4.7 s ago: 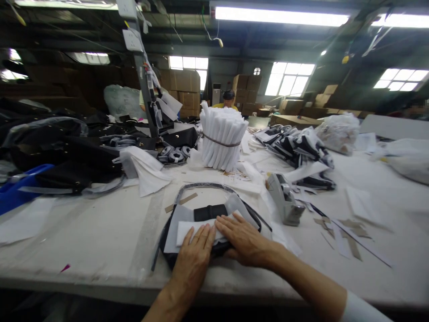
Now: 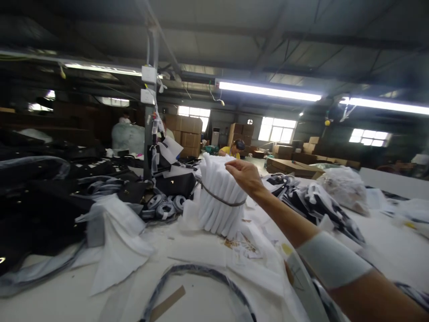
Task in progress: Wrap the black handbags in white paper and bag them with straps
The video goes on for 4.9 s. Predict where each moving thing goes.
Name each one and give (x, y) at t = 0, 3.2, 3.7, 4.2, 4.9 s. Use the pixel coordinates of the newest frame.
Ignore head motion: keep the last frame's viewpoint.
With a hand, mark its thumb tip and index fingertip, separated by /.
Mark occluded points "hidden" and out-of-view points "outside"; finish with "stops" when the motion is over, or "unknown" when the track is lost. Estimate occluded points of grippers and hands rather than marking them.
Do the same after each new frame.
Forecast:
white foam roll: hidden (241, 162) (236, 250) outside outside
right hand: (231, 174)/(229, 173) (256, 141)/(262, 143) unknown

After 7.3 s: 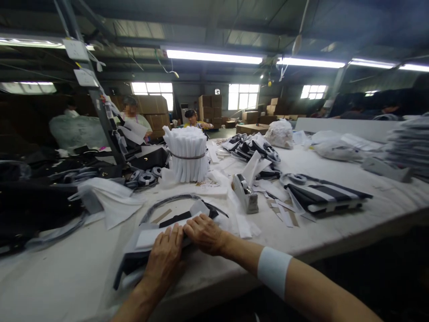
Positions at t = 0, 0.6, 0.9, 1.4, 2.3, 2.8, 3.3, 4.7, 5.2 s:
black handbag with white padding: (171, 234) (164, 235) (160, 235) (160, 233) (151, 231) (154, 228) (158, 236) (169, 248) (167, 247)
white foam roll: hidden (173, 241) (170, 239) (170, 238) (158, 228) (159, 229) (165, 243) (186, 268) (181, 268)
thin white paper strip: hidden hidden (241, 227) (241, 226) (208, 263) (191, 268) (194, 261) hidden (191, 207)
left hand: (179, 261)/(185, 237) (164, 253)/(174, 235) (158, 251)/(167, 232) (159, 249)/(166, 231) (155, 240)/(152, 226) (154, 241)/(152, 226) (153, 255)/(163, 234) (186, 269)/(190, 252) (179, 270)/(187, 253)
right hand: (193, 243)/(191, 241) (226, 224)/(221, 222) (244, 219)/(246, 215) (238, 211)/(241, 210) (210, 245)/(206, 248) (190, 257)/(190, 261) (205, 209)/(204, 210) unknown

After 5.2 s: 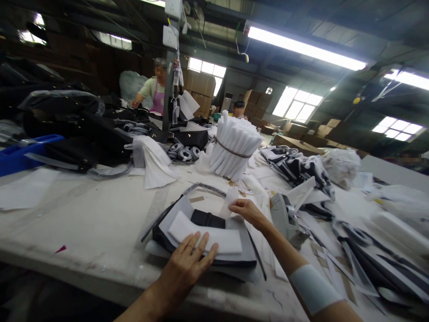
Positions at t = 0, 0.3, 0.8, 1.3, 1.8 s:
white foam roll: (213, 269) (214, 263) (161, 249) (167, 252) (168, 252)
thin white paper strip: (231, 204) (233, 222) (228, 228) (227, 237) (228, 246)
left hand: (211, 269)/(223, 255) (209, 271)/(223, 257) (212, 270)/(222, 257) (213, 269)/(230, 253) (217, 272)/(234, 260)
right hand: (235, 216)/(235, 219) (238, 229)/(241, 233) (238, 264)/(229, 254) (235, 269)/(226, 257) outside

